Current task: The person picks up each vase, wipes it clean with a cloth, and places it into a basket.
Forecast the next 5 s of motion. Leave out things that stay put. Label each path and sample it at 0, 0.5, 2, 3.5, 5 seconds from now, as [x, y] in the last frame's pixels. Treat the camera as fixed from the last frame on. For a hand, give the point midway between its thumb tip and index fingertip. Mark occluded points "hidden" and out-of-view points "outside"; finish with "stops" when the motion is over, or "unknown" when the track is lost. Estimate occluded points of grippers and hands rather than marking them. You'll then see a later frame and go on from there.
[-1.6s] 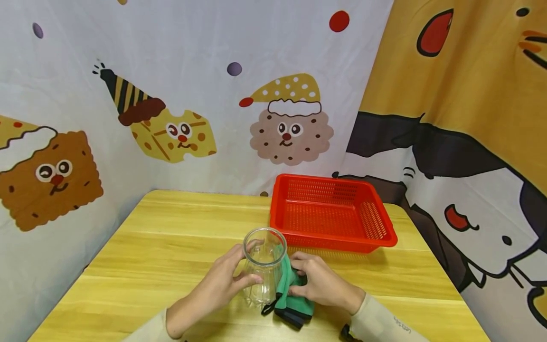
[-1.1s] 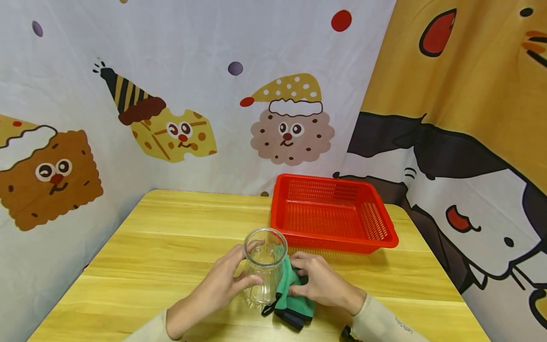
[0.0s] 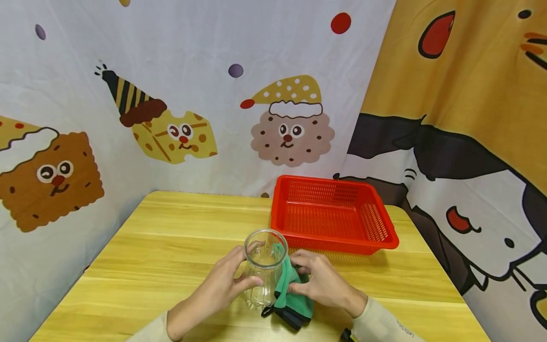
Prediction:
green and black cloth: [292, 293] [292, 290] [290, 287] [289, 283] [289, 278]
right hand: [282, 280] [282, 278] [283, 274] [283, 269] [284, 262]

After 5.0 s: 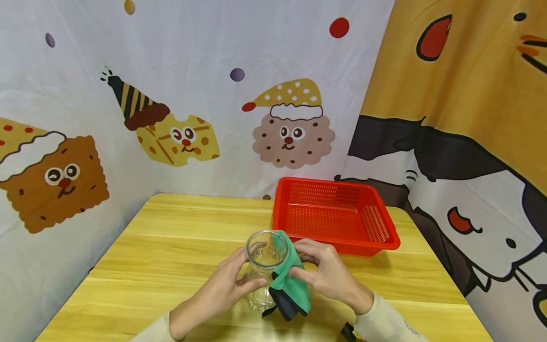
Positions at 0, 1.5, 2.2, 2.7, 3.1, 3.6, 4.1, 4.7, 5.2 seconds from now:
green and black cloth: [290, 278] [289, 279] [290, 282] [290, 284] [291, 287] [292, 291] [294, 293] stops
right hand: [285, 262] [284, 268] [284, 272] [285, 273] [284, 274] [286, 277] [287, 279] stops

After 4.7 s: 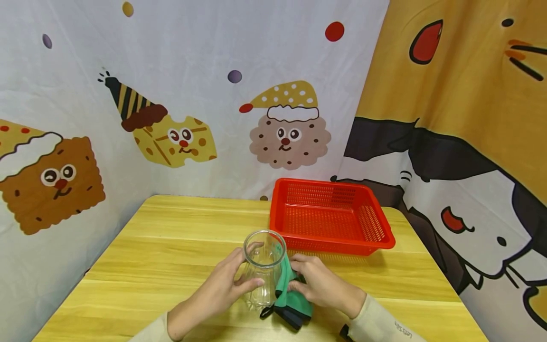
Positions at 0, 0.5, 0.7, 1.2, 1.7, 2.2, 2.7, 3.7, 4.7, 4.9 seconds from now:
right hand: [283, 280] [284, 282] [283, 283] [282, 289] [283, 289] [285, 291] [285, 290] [284, 286] [283, 278] [282, 276]

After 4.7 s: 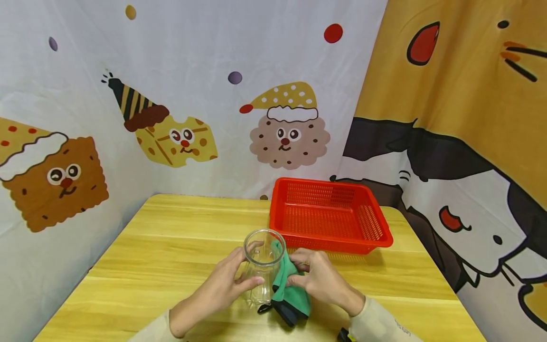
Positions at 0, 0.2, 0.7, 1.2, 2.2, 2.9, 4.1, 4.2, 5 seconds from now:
green and black cloth: [290, 287] [290, 285] [289, 283] [289, 281] [287, 274] [286, 274] [285, 276] stops
right hand: [281, 274] [281, 272] [282, 269] [281, 267] [282, 260] [283, 261] [282, 263] stops

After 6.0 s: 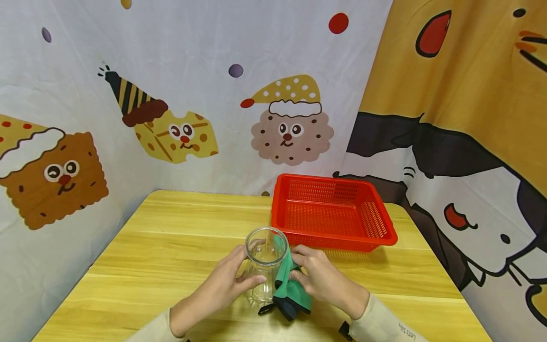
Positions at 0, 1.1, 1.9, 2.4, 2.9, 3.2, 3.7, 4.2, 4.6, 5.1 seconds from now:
green and black cloth: [291, 284] [293, 291] stops
right hand: [286, 271] [287, 279] [289, 284] stops

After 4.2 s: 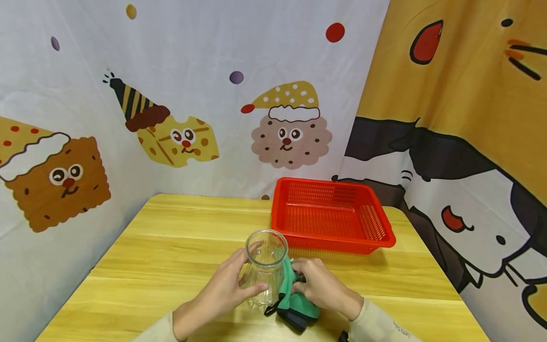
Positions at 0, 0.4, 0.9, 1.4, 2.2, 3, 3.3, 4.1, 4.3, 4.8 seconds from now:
green and black cloth: [296, 298] [296, 298] [295, 296] [294, 293] [294, 289] [293, 285] [292, 281] [293, 276] [293, 274] [298, 269]
right hand: [289, 289] [290, 289] [288, 285] [286, 280] [286, 277] [285, 270] [285, 268] [288, 263] [289, 260] [298, 256]

